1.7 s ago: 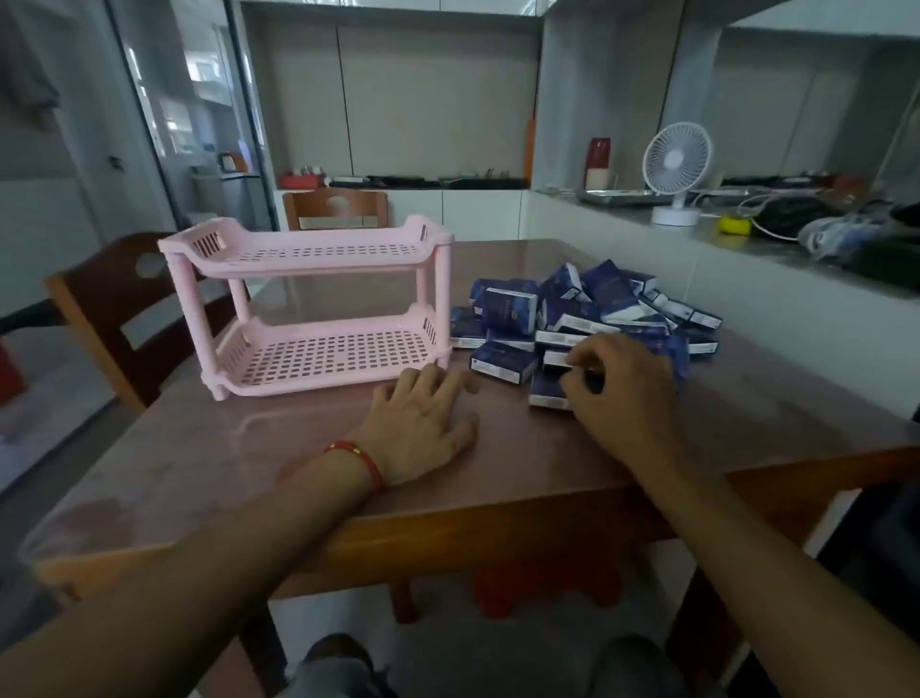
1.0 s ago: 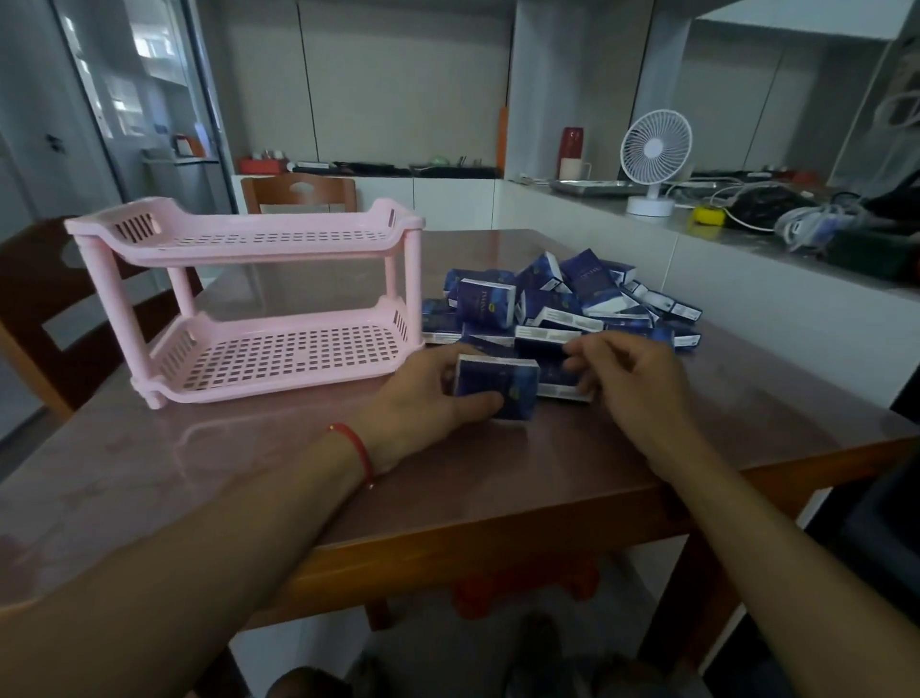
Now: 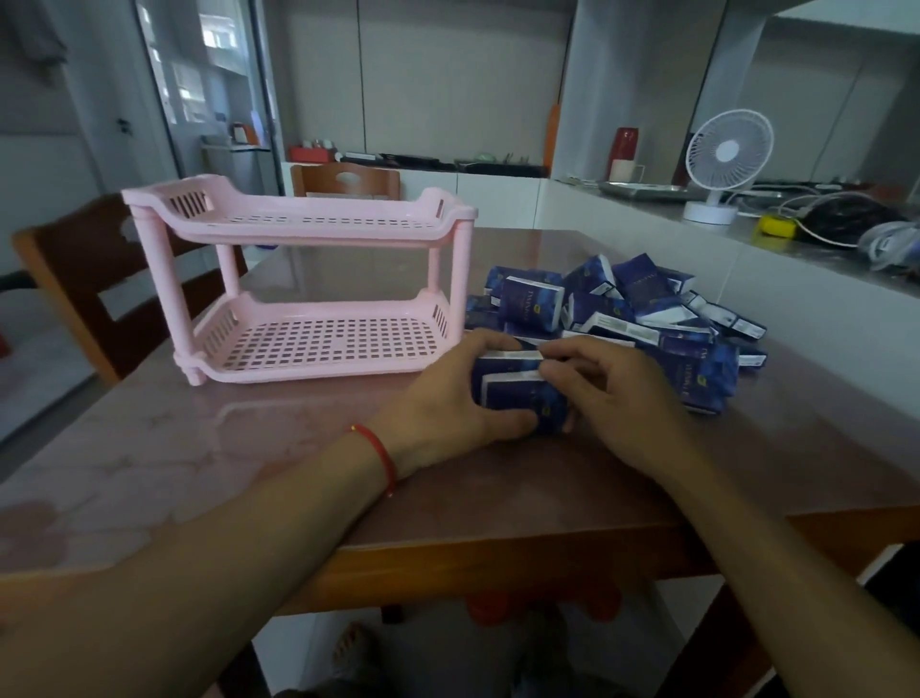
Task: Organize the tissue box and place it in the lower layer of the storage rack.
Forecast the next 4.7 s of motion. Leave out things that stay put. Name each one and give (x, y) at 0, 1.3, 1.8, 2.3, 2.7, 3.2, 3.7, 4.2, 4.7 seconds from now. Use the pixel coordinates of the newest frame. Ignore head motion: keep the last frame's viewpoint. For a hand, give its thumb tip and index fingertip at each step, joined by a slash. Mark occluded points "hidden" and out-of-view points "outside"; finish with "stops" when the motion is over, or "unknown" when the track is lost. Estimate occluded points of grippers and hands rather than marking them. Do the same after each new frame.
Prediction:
blue tissue pack: (509, 363) (399, 282) stops
blue tissue pack: (522, 400) (401, 306) (401, 306) (406, 309) (398, 300) stops
blue tissue pack: (526, 361) (526, 361) (526, 361) (526, 361) (513, 359) (495, 386) (466, 370) (461, 361) (467, 354)
blue tissue pack: (621, 334) (621, 334) (621, 334) (621, 334) (621, 334) (621, 334) (607, 344) (588, 313) (501, 396)
left hand: (528, 418)/(522, 356) (400, 316)/(409, 283) (400, 322)/(400, 276) (402, 327)/(395, 265) (378, 340)/(386, 284) (492, 393)/(492, 327) (461, 379)/(454, 335) (457, 350)/(460, 325) (454, 372)/(456, 315)
right hand: (548, 363)/(539, 346) (526, 285)/(518, 280) (532, 282)/(521, 278) (544, 288)/(534, 278) (510, 363)/(516, 339) (510, 351)/(489, 354) (615, 356)/(603, 318) (611, 301)/(599, 290) (527, 394)/(514, 349)

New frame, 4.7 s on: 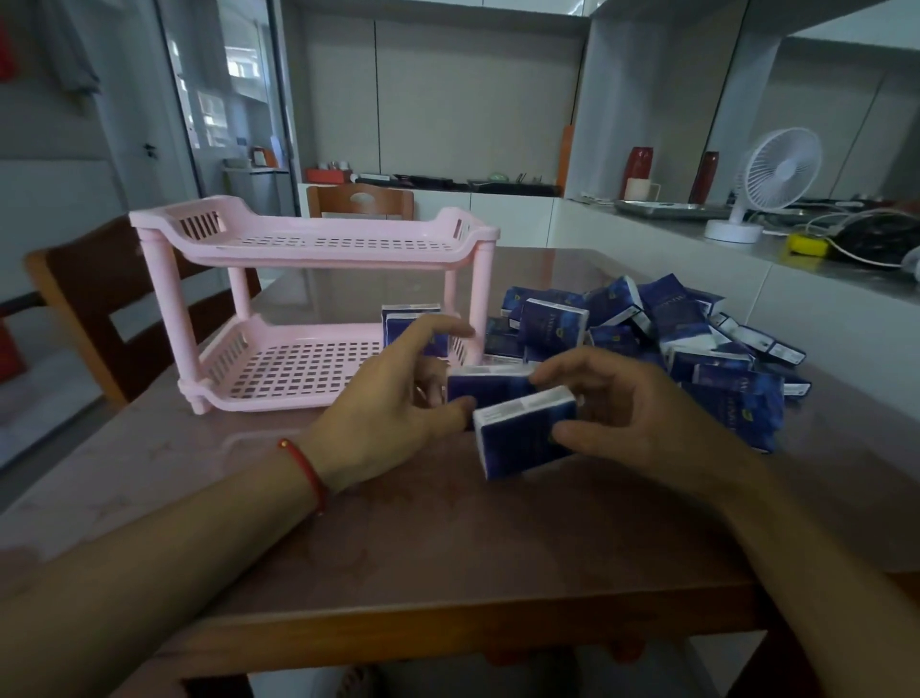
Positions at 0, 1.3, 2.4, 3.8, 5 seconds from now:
blue tissue pack: (489, 384) (401, 332) (419, 323) stops
blue tissue pack: (526, 432) (405, 362) (421, 350) (410, 333) (410, 333)
blue tissue pack: hidden hidden hidden (526, 411) (503, 393)
blue tissue pack: hidden hidden hidden (539, 361) (507, 433)
left hand: (475, 403)/(477, 341) (399, 372)/(395, 327) (420, 372)/(414, 317) (526, 421)/(524, 379) (511, 460)/(518, 390)
right hand: (555, 428)/(539, 379) (522, 362)/(510, 327) (489, 271)/(454, 296) (570, 392)/(556, 358) (529, 397)/(538, 372)

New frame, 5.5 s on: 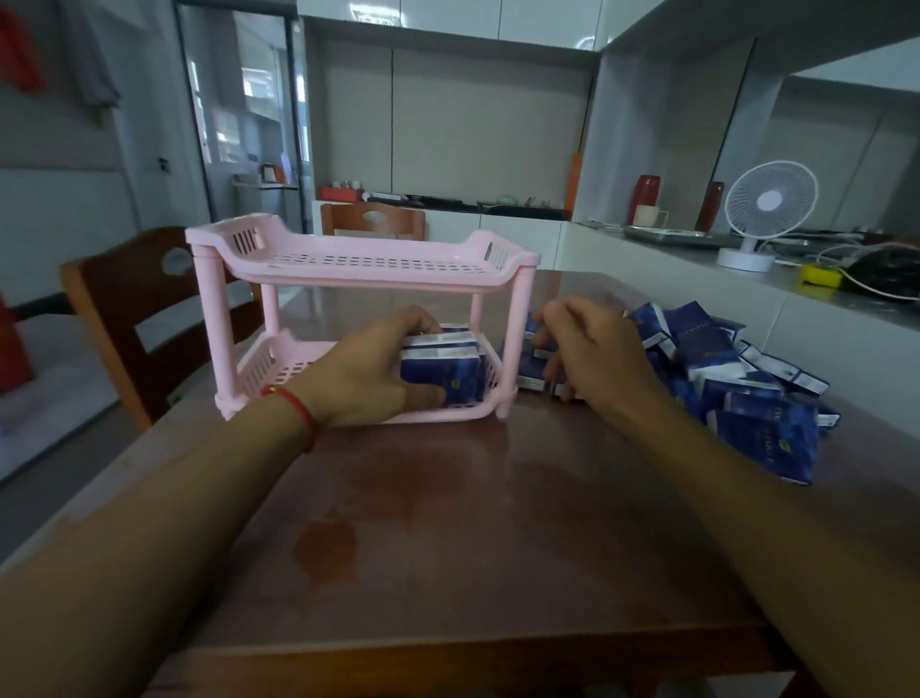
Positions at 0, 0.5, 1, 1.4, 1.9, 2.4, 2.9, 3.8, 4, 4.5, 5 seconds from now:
blue tissue pack: (438, 340) (450, 350) (449, 358) stops
blue tissue pack: (762, 446) (762, 446) (762, 446) (762, 446) (762, 446) (762, 446) (762, 446) (632, 454) (625, 443) (610, 438) (615, 429)
blue tissue pack: (758, 409) (758, 409) (758, 409) (758, 409) (758, 409) (758, 409) (758, 409) (777, 425) (760, 421) (682, 465) (617, 453)
left hand: (444, 401)/(441, 343) (455, 407)/(445, 335) (448, 399)/(426, 345) (435, 405)/(442, 354) (420, 278)/(470, 325) (416, 285)/(461, 338) (409, 351)/(419, 345) (651, 444)/(645, 414) (635, 432)/(634, 401) (601, 470)/(624, 411) (643, 490)/(632, 415)
right hand: (554, 306)/(537, 325) (537, 352)/(511, 352) (486, 389)/(489, 349) (479, 387)/(486, 349) (516, 324)/(477, 322) (527, 316)/(482, 321) (580, 369)/(573, 352) (762, 434)/(767, 389) (783, 456)/(790, 404) (721, 474)/(704, 427) (650, 484)/(646, 402)

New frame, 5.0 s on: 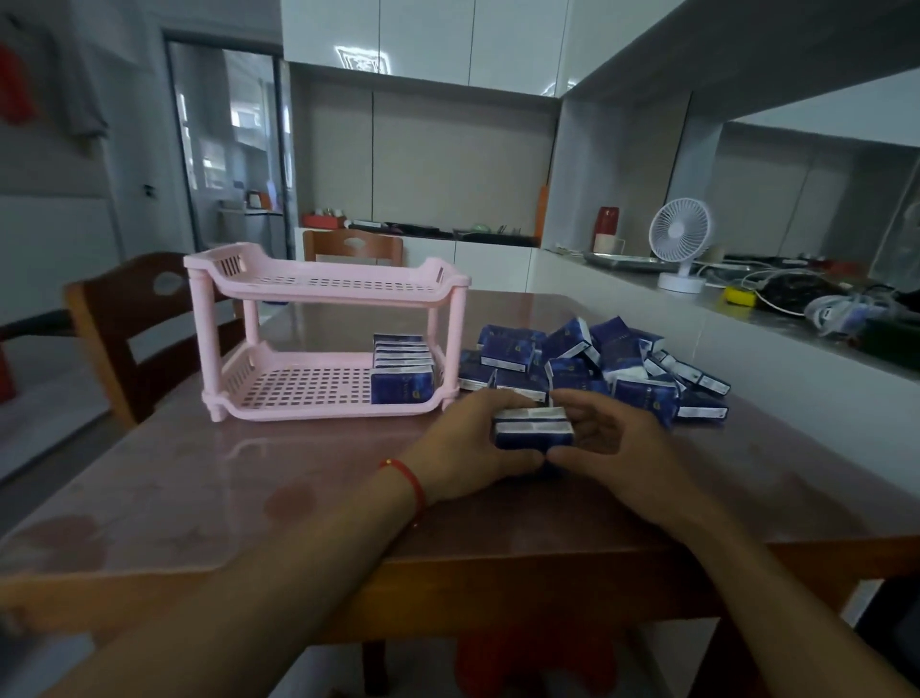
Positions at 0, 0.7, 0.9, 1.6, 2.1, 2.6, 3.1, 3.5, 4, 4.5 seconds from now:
blue tissue pack: (529, 414) (325, 332) (337, 332) (353, 334) stops
blue tissue pack: (533, 435) (330, 361) (342, 356) (352, 357) (351, 357) (351, 348) stops
blue tissue pack: (644, 400) (644, 400) (644, 400) (644, 400) (644, 400) (644, 400) (573, 403) (538, 411) (530, 409) (533, 392)
blue tissue pack: hidden hidden hidden hidden hidden hidden hidden (633, 394) (627, 379) (540, 417)
left hand: (543, 458)/(540, 402) (332, 366)/(333, 328) (340, 363)/(342, 330) (337, 368)/(337, 325) (339, 369)/(333, 313) (405, 397)/(403, 377) (542, 419)/(538, 378) (530, 416)/(524, 386) (519, 413)/(527, 375) (538, 428)/(530, 381)
right hand: (552, 455)/(552, 392) (485, 335)/(473, 346) (482, 349)/(468, 354) (474, 356)/(461, 369) (475, 356)/(461, 369) (527, 364)/(523, 361) (563, 418)/(570, 381) (644, 379)/(640, 354) (629, 376)/(644, 371) (549, 416)/(560, 386)

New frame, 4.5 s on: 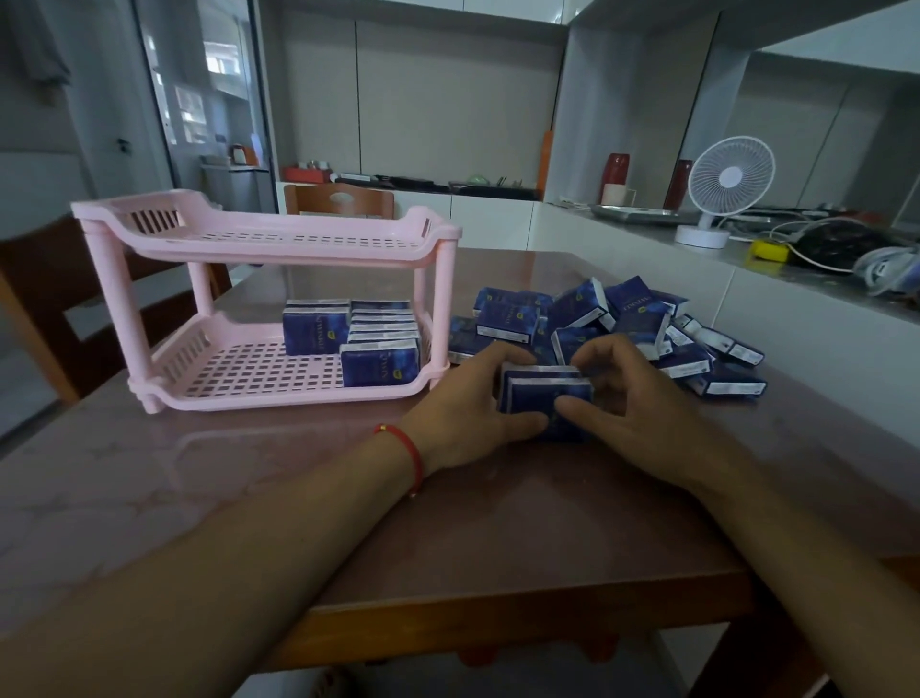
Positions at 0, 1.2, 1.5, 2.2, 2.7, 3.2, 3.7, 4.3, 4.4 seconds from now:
blue tissue pack: (539, 371) (259, 310) (303, 312) (312, 318) stops
blue tissue pack: (548, 404) (265, 348) (302, 345) (311, 348) stops
blue tissue pack: (575, 345) (575, 345) (575, 345) (575, 345) (575, 345) (575, 345) (578, 355) (584, 369) (580, 383)
left hand: (545, 416)/(535, 358) (270, 357)/(259, 299) (302, 352)/(296, 310) (310, 362)/(291, 303) (301, 367)/(278, 300) (375, 392)/(384, 385) (519, 410)/(538, 396) (538, 425)/(544, 381) (566, 448)/(559, 372)
right hand: (559, 401)/(571, 364) (470, 356)/(469, 318) (425, 380)/(426, 337) (425, 380)/(430, 336) (426, 381)/(430, 336) (502, 364)/(503, 354) (562, 381)/(570, 325) (563, 355)/(562, 360) (548, 362)/(547, 372)

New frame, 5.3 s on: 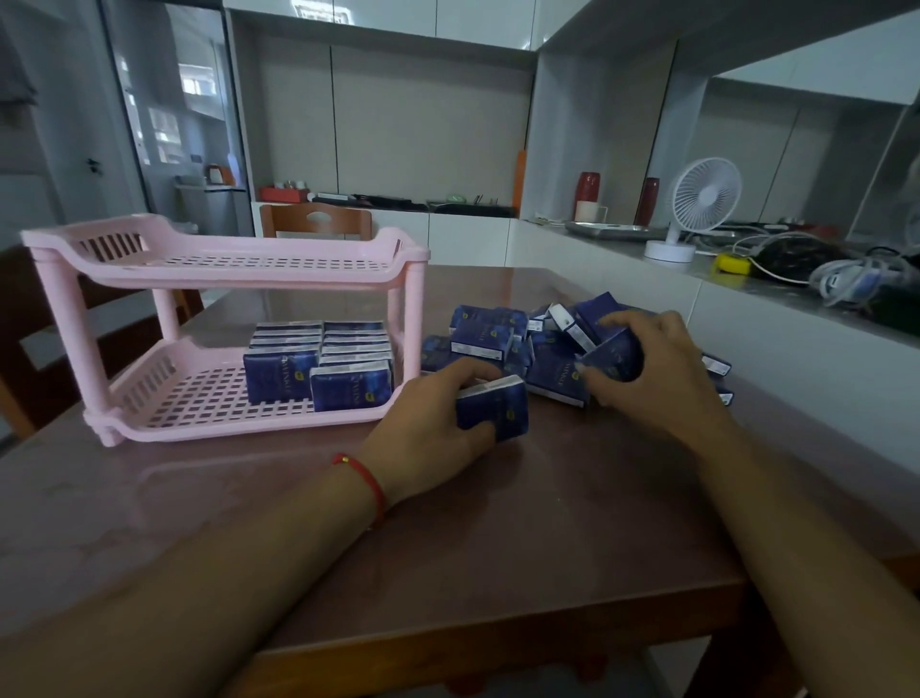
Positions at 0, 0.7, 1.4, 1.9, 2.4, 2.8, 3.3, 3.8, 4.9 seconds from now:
blue tissue pack: (493, 407) (478, 399) (479, 393) (423, 410) (238, 335) (273, 366) stops
blue tissue pack: (611, 361) (533, 393) (505, 418) (434, 455) (239, 378) (268, 395) stops
blue tissue pack: (558, 371) (558, 371) (558, 371) (558, 371) (558, 371) (558, 371) (558, 371) (558, 371) (509, 393)
left hand: (491, 427)/(501, 379) (491, 422)/(493, 368) (491, 438)/(490, 382) (426, 467)/(433, 397) (244, 389)/(243, 331) (262, 408)/(273, 355) (278, 399)/(257, 369) (268, 404)/(239, 343) (498, 402)/(490, 373)
right hand: (581, 369)/(603, 324) (551, 384)/(550, 348) (517, 401)/(496, 350) (496, 408)/(474, 378) (450, 338)/(439, 347) (436, 372)/(425, 373) (426, 381)/(418, 383) (439, 374)/(436, 374) (534, 397)/(527, 351)

